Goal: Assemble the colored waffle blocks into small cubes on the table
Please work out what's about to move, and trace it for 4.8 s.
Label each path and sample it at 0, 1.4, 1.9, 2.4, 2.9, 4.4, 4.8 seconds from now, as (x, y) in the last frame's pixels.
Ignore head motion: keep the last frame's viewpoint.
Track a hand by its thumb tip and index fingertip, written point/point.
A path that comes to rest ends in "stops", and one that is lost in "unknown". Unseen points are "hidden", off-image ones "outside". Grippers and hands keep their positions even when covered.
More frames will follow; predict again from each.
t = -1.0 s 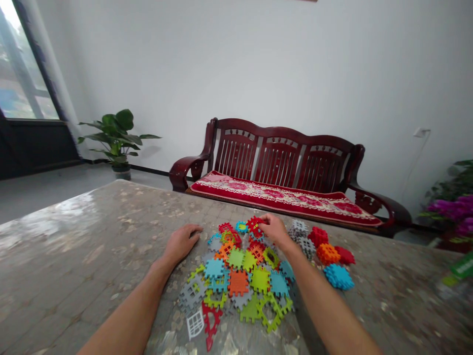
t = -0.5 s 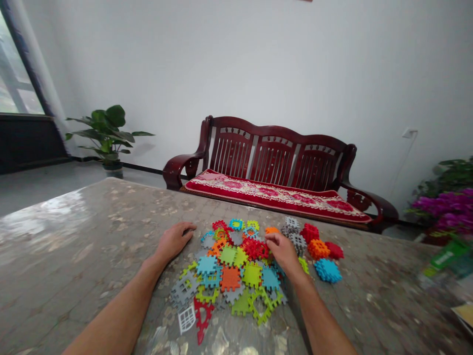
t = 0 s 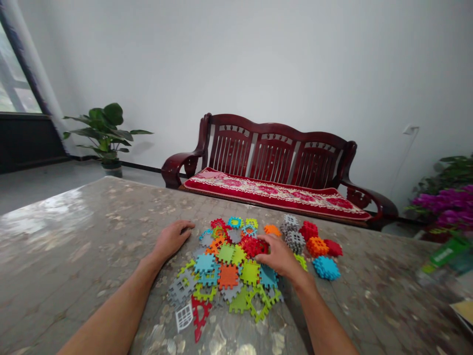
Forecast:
red waffle block: (253, 247) (311, 225) stops
red waffle block: (250, 245) (250, 245) (250, 245) (250, 245) (251, 245) (256, 246) (273, 230)
right hand: (258, 258)/(255, 238) (313, 229)/(312, 215) (312, 227)/(311, 214) (259, 251)/(249, 232) (257, 255)/(247, 238) (260, 256)/(257, 233) (275, 237)/(276, 219)

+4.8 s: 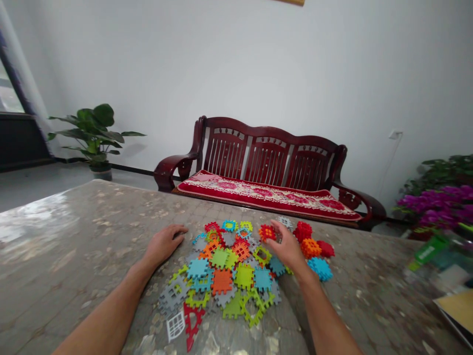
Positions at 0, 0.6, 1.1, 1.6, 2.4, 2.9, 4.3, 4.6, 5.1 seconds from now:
red waffle block: (268, 233) (306, 227) stops
right hand: (269, 239)/(270, 221) (305, 228)/(310, 215) (296, 230)/(294, 220) (251, 263)/(246, 250) (254, 254)/(248, 248) (245, 241)/(241, 240) (249, 249)/(246, 231) (249, 249)/(244, 234) (251, 243)/(250, 231)

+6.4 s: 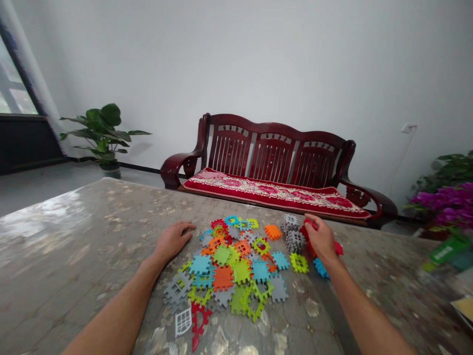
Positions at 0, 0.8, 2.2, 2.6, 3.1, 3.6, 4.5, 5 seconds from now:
solid light blue waffle block: (260, 270) (260, 270) (260, 270) (260, 270) (260, 270) (260, 270) (261, 248) (276, 254)
solid light blue waffle block: (200, 264) (200, 264) (200, 264) (191, 263) (189, 263) (194, 243) stops
red triangular waffle block: (200, 319) (200, 319) (200, 319) (200, 319) (199, 320) (197, 305) (195, 282) (195, 282)
solid orange waffle block: (223, 277) (223, 277) (223, 277) (217, 267) (212, 267) (214, 261) (218, 251) (218, 251)
right hand: (306, 223)/(304, 216) (228, 239)/(221, 228) (249, 278)/(251, 249) (235, 261)/(239, 240) (200, 343)/(209, 277) (179, 293)/(186, 266) (264, 250)/(264, 238) (283, 248)/(275, 241)

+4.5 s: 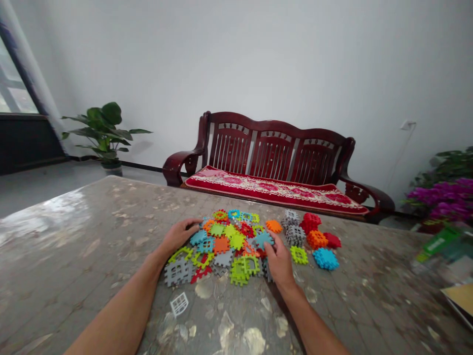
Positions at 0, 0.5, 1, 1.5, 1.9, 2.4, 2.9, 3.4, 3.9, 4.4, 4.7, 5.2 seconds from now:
solid light blue waffle block: (263, 239) (277, 245) (277, 249) (279, 248) (278, 242) (277, 238) (279, 239) (279, 239) (279, 239) (279, 239) (279, 239) hidden
solid light blue waffle block: (198, 237) (198, 237) (198, 237) (198, 237) (198, 237) (198, 237) (198, 237) (197, 235) (229, 245) (230, 245) (228, 245) (268, 235)
left hand: (199, 227)/(202, 222) (199, 227)/(201, 222) (200, 227)/(201, 223) (199, 227)/(201, 222) (200, 228)/(201, 223) (199, 228)/(201, 223) (202, 229)/(200, 230) (198, 244)/(203, 230) (225, 242)/(228, 220) (190, 222)/(193, 220) (191, 227)/(194, 224) (190, 228)/(194, 225)
right hand: (266, 243)/(266, 232) (284, 241)/(276, 235) (278, 254)/(272, 240) (284, 254)/(275, 243) (285, 249)/(275, 242) (284, 245)/(274, 241) (273, 251)/(263, 249) (274, 252)/(265, 249) (274, 252)/(264, 247) (235, 258)/(230, 239) (230, 255)/(225, 236) (269, 242)/(267, 224)

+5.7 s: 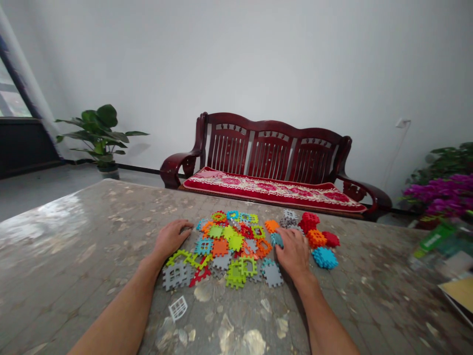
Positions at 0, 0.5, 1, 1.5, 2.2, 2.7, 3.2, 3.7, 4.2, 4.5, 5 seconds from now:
blue window waffle block: (204, 247) (204, 247) (204, 247) (205, 246) (214, 238) (214, 248) stops
left hand: (189, 230)/(192, 227) (189, 231)/(193, 228) (197, 232)/(194, 236) (202, 248)/(199, 240) (210, 245)/(213, 237) (197, 233)/(201, 229) (191, 233)/(196, 224) (194, 234)/(201, 225) (194, 237)/(202, 229) (194, 237)/(202, 230) (197, 234)/(206, 224)
right hand: (281, 244)/(275, 231) (271, 242)/(266, 237) (264, 245)/(259, 242) (267, 242)/(263, 242) (266, 242)/(262, 243) stops

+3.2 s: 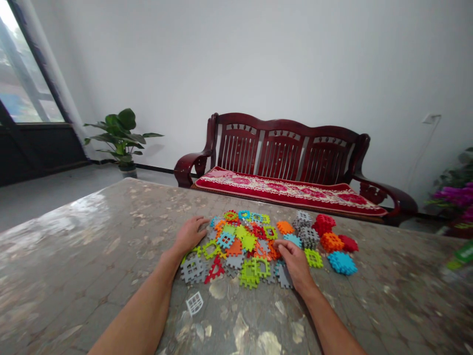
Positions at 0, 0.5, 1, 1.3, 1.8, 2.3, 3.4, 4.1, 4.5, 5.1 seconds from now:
blue cutout waffle block: (216, 222) (216, 222) (216, 222) (216, 222) (222, 223) (222, 223) (239, 238) stops
red triangular waffle block: (216, 269) (216, 269) (216, 269) (216, 269) (216, 269) (216, 269) (216, 269) (214, 288) stops
left hand: (205, 231)/(209, 222) (207, 232)/(214, 224) (207, 235)/(215, 228) (207, 235)/(215, 228) (210, 232)/(218, 223) (212, 229)/(217, 220) (227, 232)/(235, 227) (224, 225)/(226, 222) (218, 230)/(221, 228) (213, 226)/(217, 226)

